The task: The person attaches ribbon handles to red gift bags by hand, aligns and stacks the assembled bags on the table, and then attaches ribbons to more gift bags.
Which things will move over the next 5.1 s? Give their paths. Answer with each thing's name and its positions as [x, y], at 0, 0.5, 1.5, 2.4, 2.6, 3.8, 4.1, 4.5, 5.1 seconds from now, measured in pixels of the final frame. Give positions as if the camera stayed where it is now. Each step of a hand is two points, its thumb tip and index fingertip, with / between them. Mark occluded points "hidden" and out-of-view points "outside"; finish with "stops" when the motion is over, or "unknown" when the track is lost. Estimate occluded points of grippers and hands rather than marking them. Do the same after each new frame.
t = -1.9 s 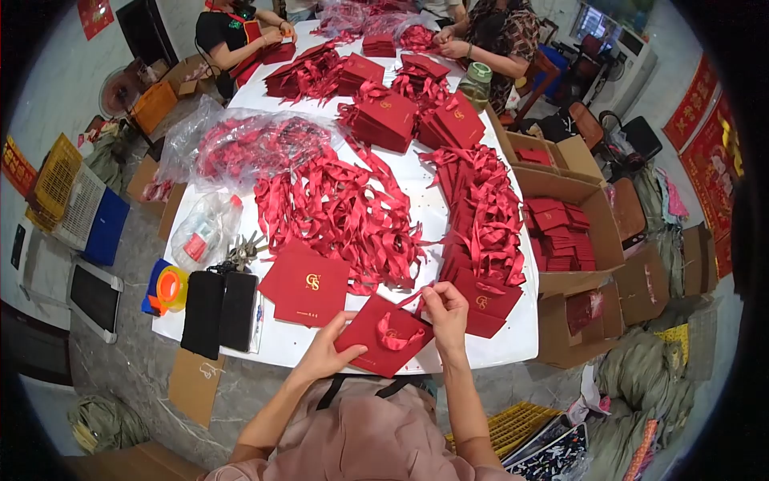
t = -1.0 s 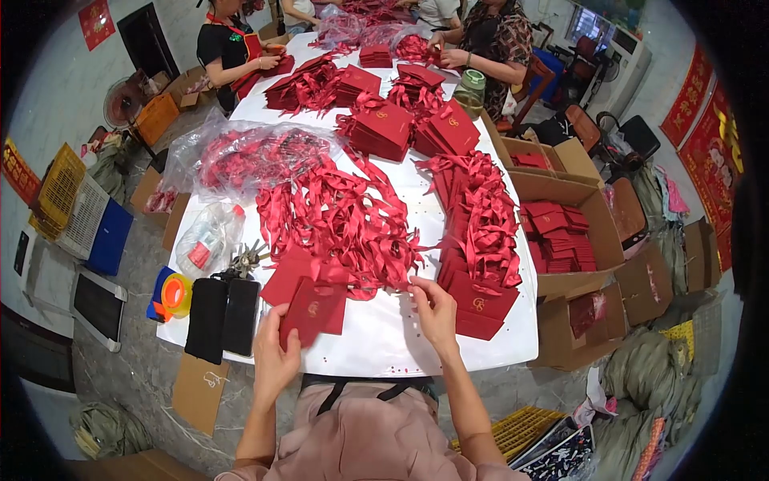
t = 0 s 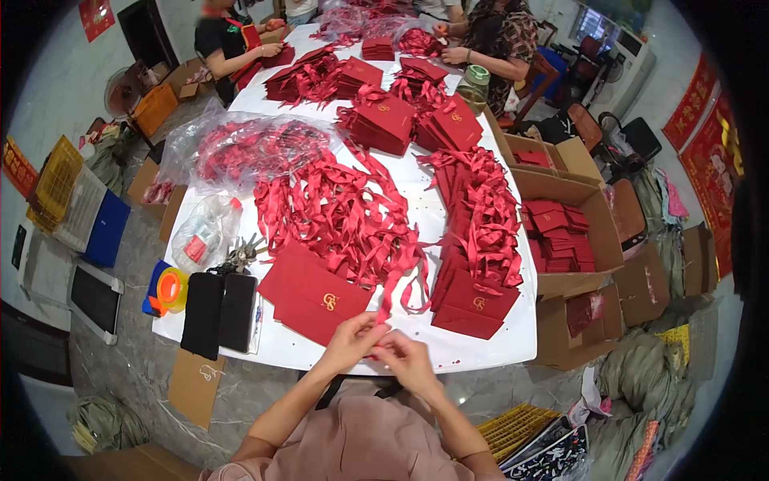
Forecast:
red gift bag with ribbon handle: [479, 299] [479, 299] [479, 299] [492, 269] [493, 269] hidden hidden hidden hidden
red ribbon handle: [387, 301] [345, 299] hidden hidden hidden hidden hidden hidden hidden
stack of red gift bags with ribbons: [481, 260] [481, 260] [481, 260] [488, 232] [489, 234] [485, 255] [461, 277] [441, 284] [440, 294]
left hand: [383, 327]/[389, 317] [343, 283]/[334, 262] [430, 263]/[431, 256] [485, 256]/[456, 224] [485, 254]/[460, 222] [464, 295]/[465, 265] [444, 325]/[444, 298] [424, 336]/[423, 316] [451, 327]/[439, 286]
right hand: [375, 349]/[376, 346] [474, 326]/[482, 320] [491, 294]/[505, 287] [494, 277]/[503, 259] [495, 277]/[504, 258] [493, 302]/[523, 257] [480, 317]/[510, 261] [471, 317]/[481, 277] [454, 330]/[462, 287]

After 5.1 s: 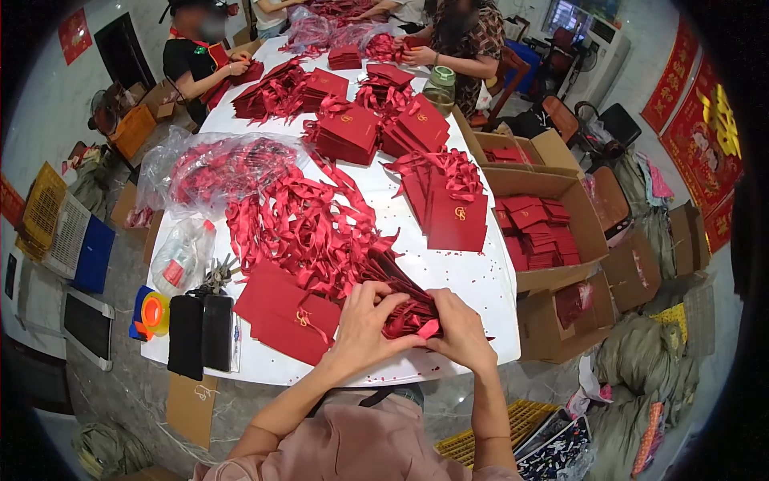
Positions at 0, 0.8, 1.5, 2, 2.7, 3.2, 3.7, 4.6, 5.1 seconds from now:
left hand: [419, 338]/[403, 297] [353, 325]/[351, 311] [361, 320]/[352, 309] [347, 315]/[344, 312] [344, 280]/[340, 272] [357, 282]/[353, 277] [351, 251]/[354, 233] [358, 266]/[366, 257] [361, 283]/[357, 282]

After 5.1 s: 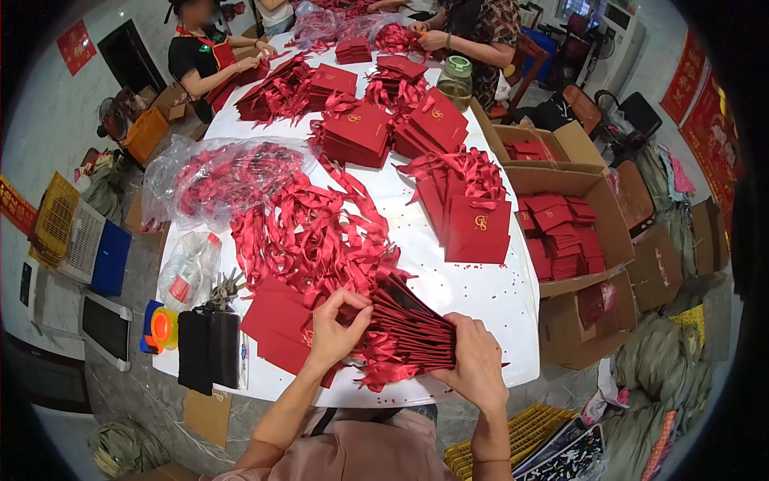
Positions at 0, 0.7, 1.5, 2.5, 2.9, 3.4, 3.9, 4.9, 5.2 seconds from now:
stack of red gift bags with ribbons: [410, 329] [409, 330] [424, 336] [446, 335] stops
left hand: [369, 308]/[364, 308] [356, 281]/[358, 256] [409, 367]/[406, 290] [416, 370]/[404, 285] [413, 365]/[401, 284] [413, 377]/[399, 285] [406, 372]/[405, 293] [412, 357]/[397, 295] [410, 363]/[397, 296]
right hand: [434, 369]/[450, 318] [434, 369]/[449, 320] [434, 367]/[455, 321] [451, 377]/[493, 319] [447, 376]/[497, 328] [437, 373]/[486, 346] [440, 374]/[491, 349] [433, 383]/[485, 359] [433, 373]/[484, 356]

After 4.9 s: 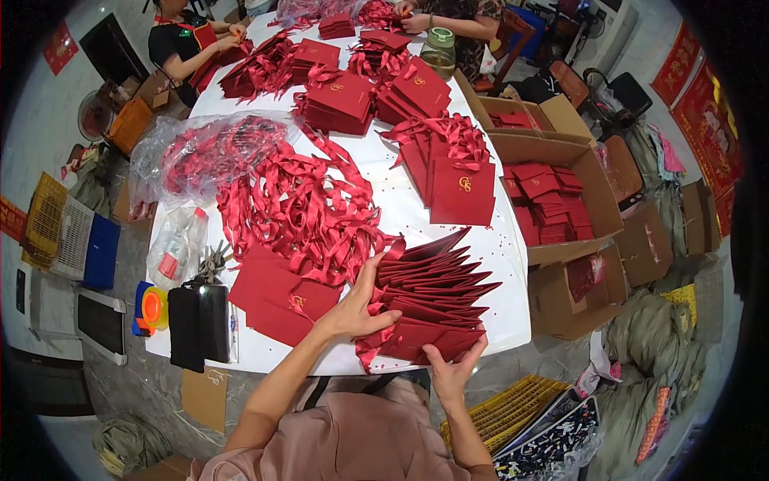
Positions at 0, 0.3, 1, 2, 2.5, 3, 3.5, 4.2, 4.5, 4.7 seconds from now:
stack of red gift bags with ribbons: [430, 297] [429, 295] [431, 292] [430, 292] [432, 290] [432, 292] [429, 280] [432, 290] [433, 292] [429, 296]
left hand: [399, 317]/[381, 253] [398, 323]/[382, 254] [401, 304]/[385, 250] [401, 294]/[381, 252] [421, 298]/[393, 253] [421, 294]/[394, 251] [419, 289]/[394, 250] [415, 292]/[393, 252] [404, 291]/[388, 247] [404, 289]/[386, 246]
right hand: [423, 345]/[474, 320] [422, 334]/[473, 316] [426, 338]/[481, 311] [415, 336]/[468, 310] [414, 336]/[455, 311] [439, 335]/[489, 294] [416, 379]/[449, 335] [443, 323]/[490, 290] [445, 332]/[475, 301] [441, 355]/[464, 323]

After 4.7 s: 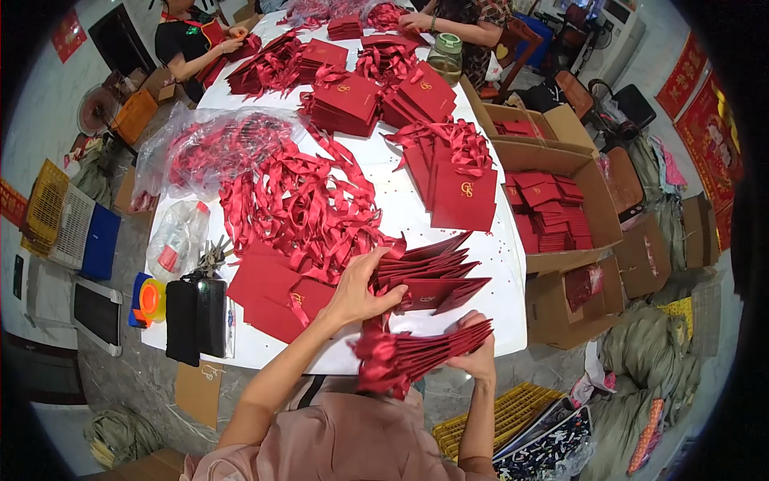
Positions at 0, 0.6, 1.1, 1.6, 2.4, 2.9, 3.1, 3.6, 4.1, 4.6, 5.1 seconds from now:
stack of red gift bags with ribbons: [428, 298] [430, 293] [425, 298] [424, 300] [423, 296] [419, 303] [417, 302] [418, 303] [420, 301] [416, 307] [416, 314]
left hand: [403, 291]/[386, 248] [398, 293]/[390, 254] [393, 286]/[387, 250] [394, 288]/[387, 251] [384, 283]/[384, 249] [383, 278]/[383, 251] [382, 275]/[381, 250] [382, 278]/[381, 254] [386, 327]/[381, 257] [411, 277]/[401, 270] [408, 257]/[406, 264]
right hand: [438, 358]/[461, 327] [434, 322]/[478, 286] [432, 347]/[459, 310] [423, 341]/[454, 305] [426, 327]/[467, 292] [421, 343]/[452, 309] [421, 345]/[450, 309] [415, 341]/[454, 312] [419, 331]/[464, 292] [416, 333]/[448, 299] [429, 345]/[459, 312]

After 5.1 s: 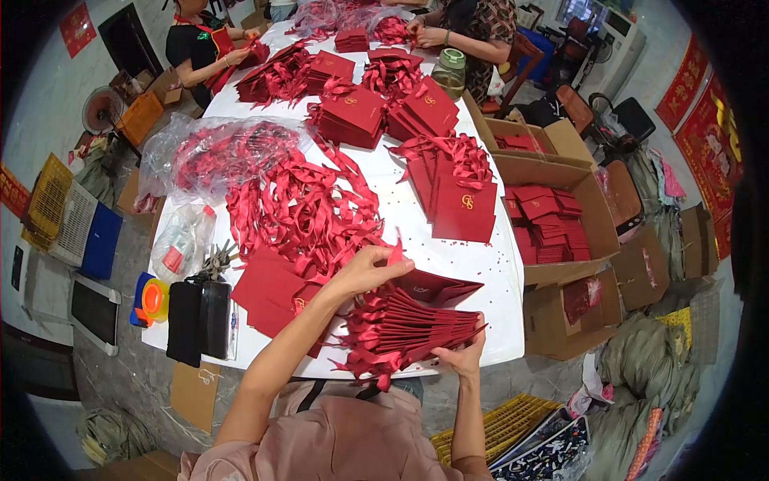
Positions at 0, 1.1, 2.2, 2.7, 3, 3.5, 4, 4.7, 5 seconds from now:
left hand: [410, 265]/[408, 271] [379, 268]/[388, 279] [386, 352]/[398, 270] [391, 336]/[397, 278] [393, 331]/[395, 279] [396, 333]/[393, 281] [394, 346]/[396, 279] [390, 358]/[398, 292] [394, 356]/[400, 295]
right hand: [429, 350]/[459, 319] [430, 338]/[459, 300] [430, 340]/[463, 302] [430, 341]/[466, 301] [428, 352]/[475, 334] [409, 353]/[455, 341] [409, 350]/[482, 312] [412, 364]/[460, 314] [413, 365]/[462, 314]

